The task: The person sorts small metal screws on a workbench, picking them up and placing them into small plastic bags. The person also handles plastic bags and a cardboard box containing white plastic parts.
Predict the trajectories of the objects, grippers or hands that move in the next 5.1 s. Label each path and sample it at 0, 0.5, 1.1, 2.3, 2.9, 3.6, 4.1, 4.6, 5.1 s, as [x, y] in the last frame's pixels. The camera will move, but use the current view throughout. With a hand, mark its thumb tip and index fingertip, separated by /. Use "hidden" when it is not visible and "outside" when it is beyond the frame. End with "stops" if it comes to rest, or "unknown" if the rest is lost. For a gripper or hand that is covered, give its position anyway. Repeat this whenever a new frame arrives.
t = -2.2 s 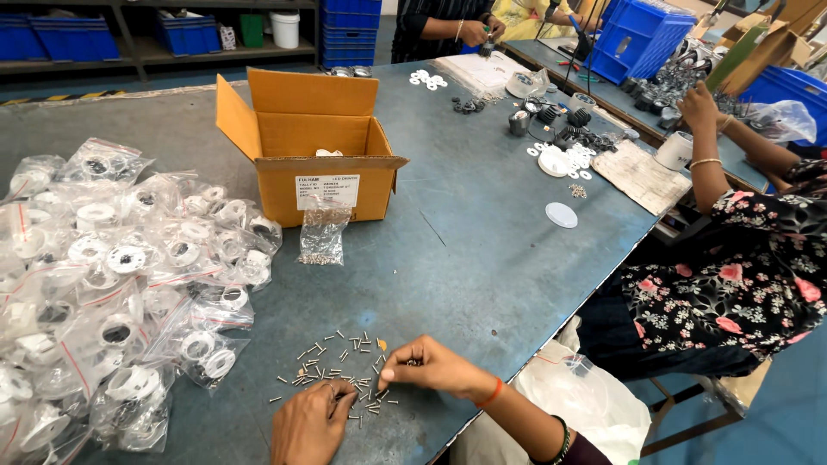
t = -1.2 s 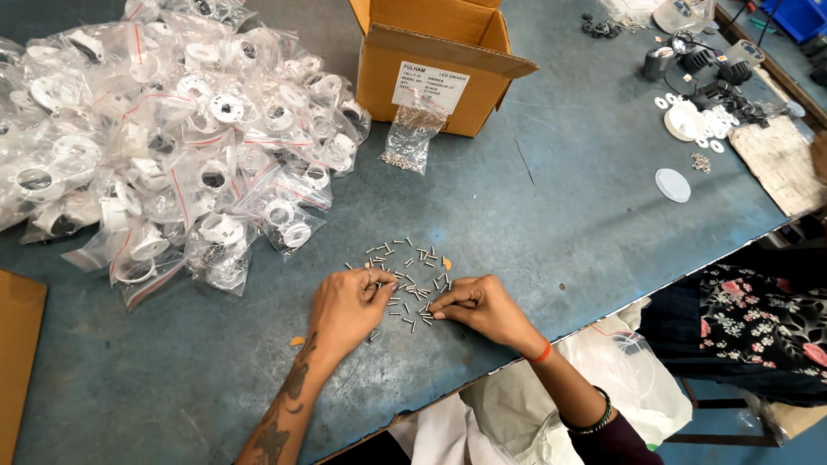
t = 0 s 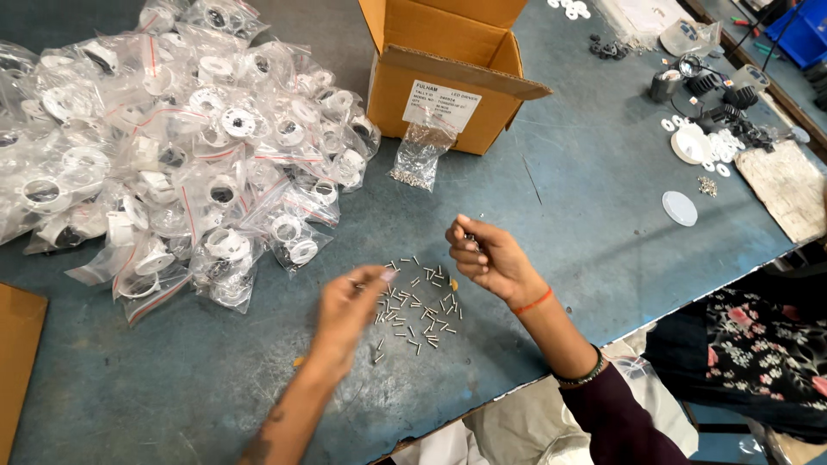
handful of small metal screws: [470, 240] [463, 234] hidden hidden hidden [501, 231] hidden hidden hidden
handful of small metal screws: hidden [308, 277] [321, 300] hidden hidden hidden hidden hidden hidden
left hand: [389, 280]/[392, 277] [291, 262]/[305, 257] [331, 264]/[346, 271] [364, 277]/[375, 284] [360, 275]/[370, 281] [322, 262]/[342, 266] [334, 284]/[364, 271] [329, 281]/[355, 259] [371, 266]/[390, 245]
right hand: [464, 220]/[464, 239] [452, 209]/[452, 226] [420, 249]/[413, 266] [384, 320]/[382, 313] [466, 226]/[464, 222] [499, 198]/[493, 215] [381, 288]/[373, 314] [372, 324]/[347, 318] [389, 282]/[371, 260]

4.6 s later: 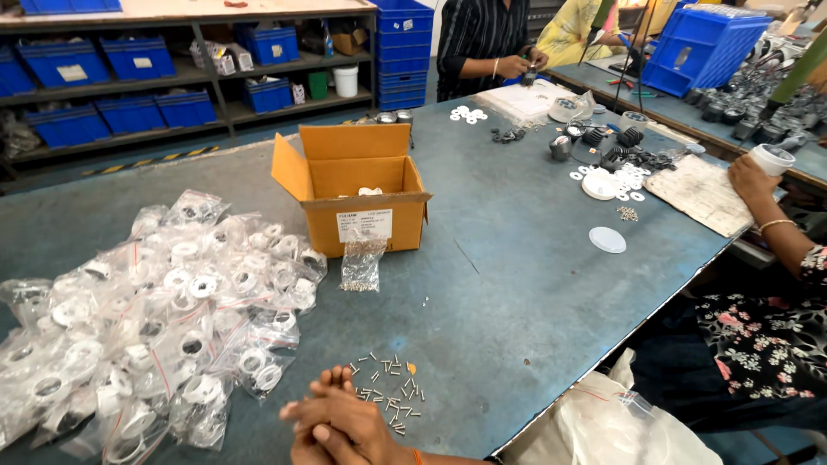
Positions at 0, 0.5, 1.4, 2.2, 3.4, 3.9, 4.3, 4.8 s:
small clear zip bag of screws: [362, 265] [362, 265] [362, 265] [375, 257] [370, 300] [360, 305] [362, 315] [369, 315]
handful of small metal screws: hidden hidden [426, 340] [452, 282] hidden [396, 309] stops
left hand: [310, 403]/[332, 375] [342, 377]/[357, 352] [441, 331]/[407, 283] [367, 233]/[361, 252] [366, 307]/[367, 307] [360, 334]/[349, 336] [361, 337]/[362, 332] [360, 322]/[365, 323]
right hand: [321, 426]/[302, 428] [326, 384]/[311, 370] [433, 316]/[405, 310] [447, 259]/[451, 264] [394, 292]/[386, 295] [370, 318]/[370, 319] [373, 315]/[373, 320] [374, 311]/[373, 320]

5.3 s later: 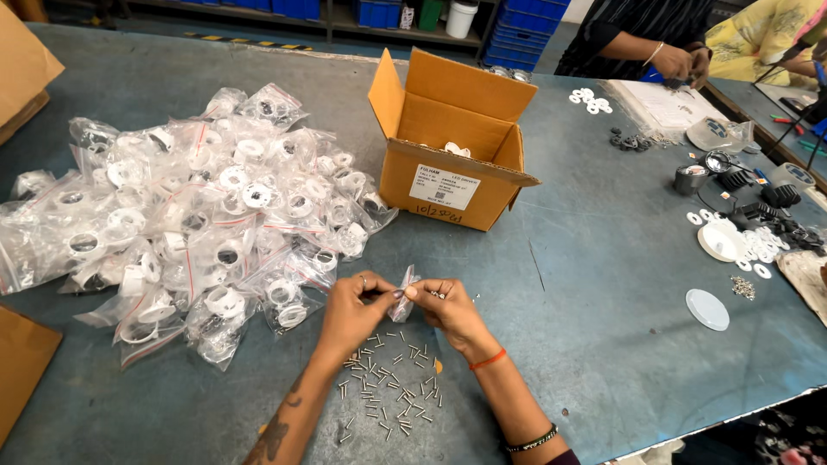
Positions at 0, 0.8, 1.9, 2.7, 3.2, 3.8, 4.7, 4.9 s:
small clear zip bag of screws: [404, 296] [415, 273] [425, 269] [421, 269] [413, 262] [409, 274] [420, 253] [425, 252]
handful of small metal screws: [438, 294] [483, 273] [458, 239] hidden hidden hidden hidden hidden
left hand: [396, 293]/[398, 292] [405, 274]/[402, 275] [424, 277]/[418, 269] [426, 278]/[414, 262] [422, 272]/[407, 250] [416, 268]/[400, 247] [418, 283]/[417, 231] [411, 279]/[417, 262]
right hand: [411, 291]/[407, 299] [487, 240]/[482, 259] [468, 201]/[461, 226] [457, 203]/[448, 235] [460, 207]/[420, 226] [442, 208]/[396, 210] [445, 229]/[432, 226] [453, 222]/[443, 217]

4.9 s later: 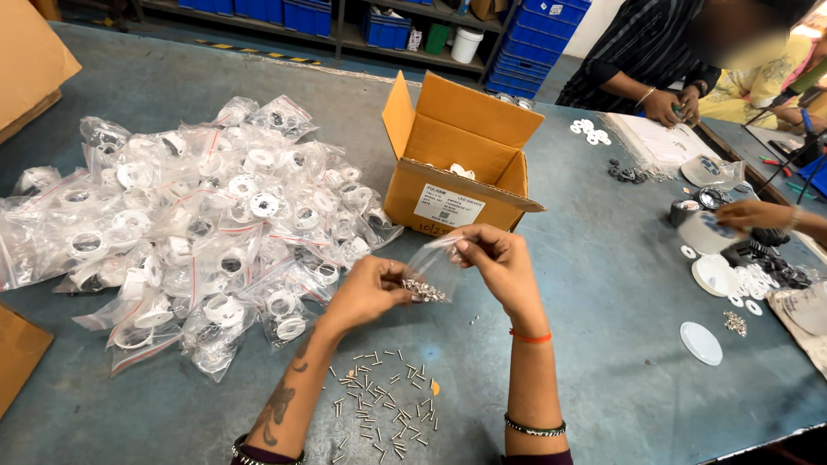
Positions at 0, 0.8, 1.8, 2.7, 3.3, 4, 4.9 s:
small clear zip bag of screws: [430, 271] [432, 292] [430, 279] [430, 282] stops
left hand: [414, 297]/[420, 281] [409, 273]/[408, 264] [392, 268]/[390, 258] [393, 279]/[394, 270] [395, 277]/[397, 269] [397, 278]/[399, 269] [402, 280]/[401, 274]
right hand: [460, 243]/[450, 238] [444, 267]/[446, 257] [460, 265]/[456, 261] [456, 269]/[455, 266] [458, 270]/[455, 266] [456, 269]/[450, 263] [450, 273]/[446, 269]

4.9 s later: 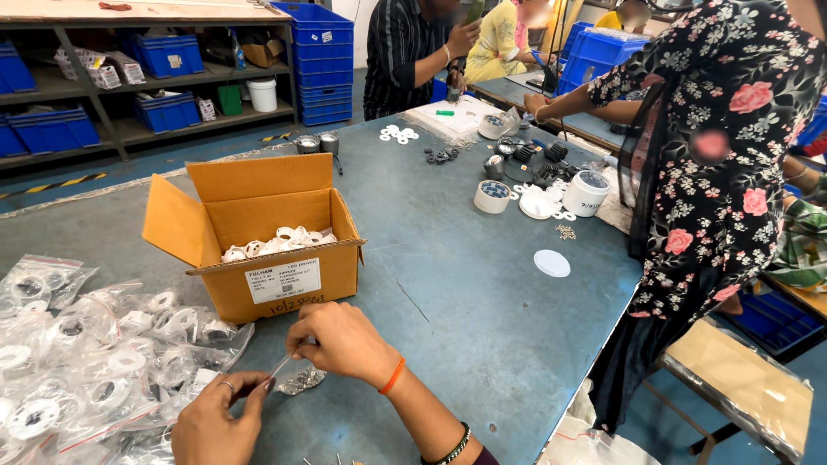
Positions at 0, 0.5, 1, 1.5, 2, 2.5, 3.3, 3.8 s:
small clear zip bag of screws: [296, 375] [294, 377] [294, 382] [289, 378] [291, 377] [297, 374] [280, 377] [251, 392]
left hand: [266, 385]/[263, 378] [264, 389]/[261, 381] [263, 394]/[262, 387] [259, 386]/[260, 378] [266, 384]/[264, 376] [259, 379]/[258, 372] [229, 399]/[226, 395] outside
right hand: [302, 355]/[296, 353] [299, 361]/[297, 360] [299, 368]/[296, 368] [294, 363]/[291, 362] [291, 366]/[290, 364] [299, 355]/[299, 352] [299, 341]/[293, 338] [298, 396]/[273, 390]

